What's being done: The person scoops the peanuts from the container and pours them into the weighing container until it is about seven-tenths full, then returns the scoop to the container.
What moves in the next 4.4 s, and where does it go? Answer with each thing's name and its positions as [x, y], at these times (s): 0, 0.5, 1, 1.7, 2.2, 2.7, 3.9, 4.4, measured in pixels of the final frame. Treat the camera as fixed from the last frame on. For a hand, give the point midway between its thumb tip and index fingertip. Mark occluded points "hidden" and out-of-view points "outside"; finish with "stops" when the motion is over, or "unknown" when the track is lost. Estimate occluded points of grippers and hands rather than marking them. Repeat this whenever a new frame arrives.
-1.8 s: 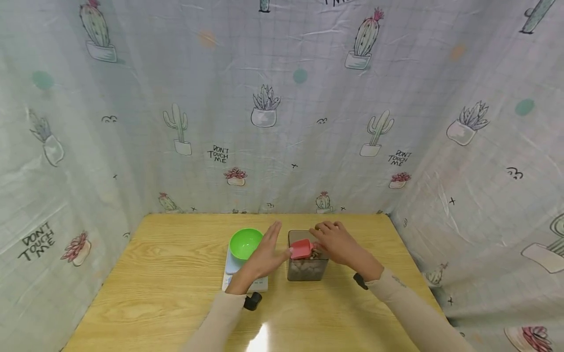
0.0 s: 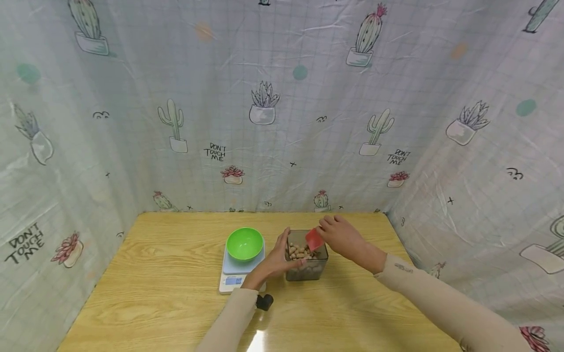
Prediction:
red plastic scoop: [315, 240] [309, 243] [304, 247] [305, 243] [308, 240] [313, 235] [287, 221] [267, 229]
left hand: [296, 244] [296, 244] [296, 244] [296, 244] [296, 244] [295, 244] [244, 232] [239, 240]
right hand: [321, 234] [315, 240] [310, 246] [312, 244] [318, 241] [324, 237] [297, 223] [278, 230]

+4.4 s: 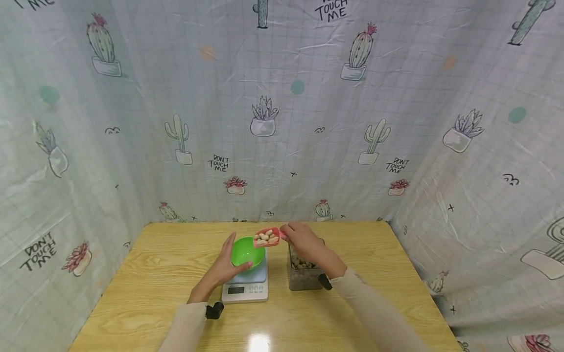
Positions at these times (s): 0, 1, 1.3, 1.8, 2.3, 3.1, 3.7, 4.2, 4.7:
red plastic scoop: [269, 237] [257, 245] [263, 238] [273, 239] [298, 234] [314, 249] [307, 256] stops
left hand: [241, 248] [241, 252] [241, 252] [240, 242] [262, 240] [299, 253] stops
right hand: [279, 237] [264, 238] [269, 232] [284, 237] [312, 235] [323, 245] [312, 253] [311, 255] [306, 256]

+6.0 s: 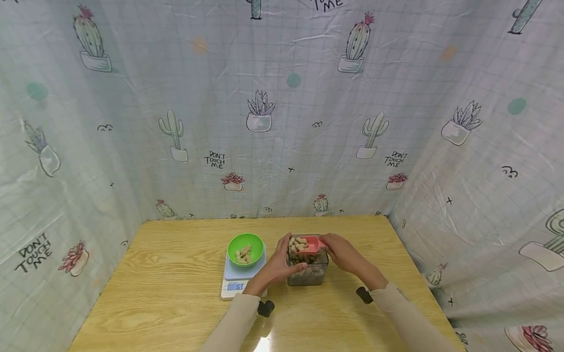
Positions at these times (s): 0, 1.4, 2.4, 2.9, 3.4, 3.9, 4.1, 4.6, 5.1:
red plastic scoop: [308, 244] [314, 227] [278, 225] [262, 235] [255, 242] [263, 235] [262, 232] [274, 235] [291, 232]
left hand: [297, 249] [291, 241] [241, 239] [238, 247] [239, 249] [239, 250] [237, 249] [239, 241] [250, 239]
right hand: [317, 245] [326, 229] [289, 225] [271, 235] [263, 238] [269, 228] [270, 229] [285, 234] [304, 232]

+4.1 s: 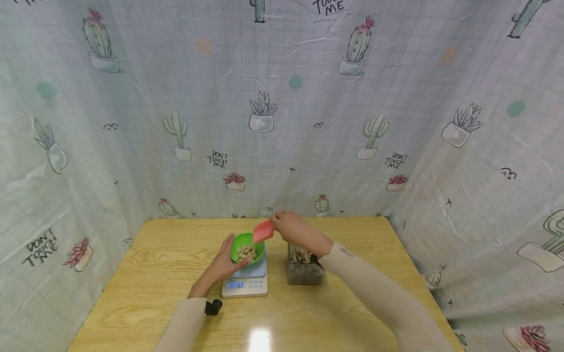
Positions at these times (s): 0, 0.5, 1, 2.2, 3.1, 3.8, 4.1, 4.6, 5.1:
red plastic scoop: [264, 231] [275, 234] [292, 231] [314, 246] [302, 250] [302, 250] [304, 247] [306, 243] [310, 241]
left hand: [239, 247] [240, 239] [252, 237] [296, 248] stops
right hand: [271, 228] [286, 232] [305, 231] [323, 241] [307, 248] [309, 250] [312, 246] [315, 243] [320, 243]

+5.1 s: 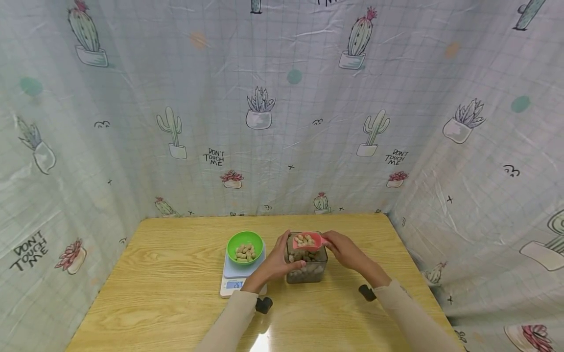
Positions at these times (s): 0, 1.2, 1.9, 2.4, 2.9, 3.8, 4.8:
red plastic scoop: [309, 241] [314, 220] [288, 220] [269, 231] [260, 237] [262, 233] [294, 227]
left hand: [296, 246] [277, 235] [248, 232] [240, 241] [238, 247] [239, 248] [261, 233]
right hand: [319, 243] [325, 222] [299, 222] [279, 232] [269, 236] [271, 228] [305, 229]

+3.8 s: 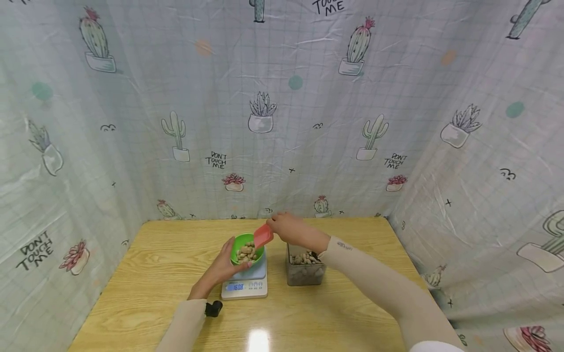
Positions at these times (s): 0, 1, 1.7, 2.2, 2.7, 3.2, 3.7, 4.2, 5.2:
red plastic scoop: [264, 235] [295, 229] [314, 234] [310, 247] [309, 253] [306, 248] [304, 255] [302, 255] [308, 249]
left hand: [240, 250] [262, 234] [290, 240] [298, 247] stops
right hand: [272, 229] [305, 230] [326, 236] [321, 245] [317, 248] [313, 244] [308, 253] [308, 255] [319, 248]

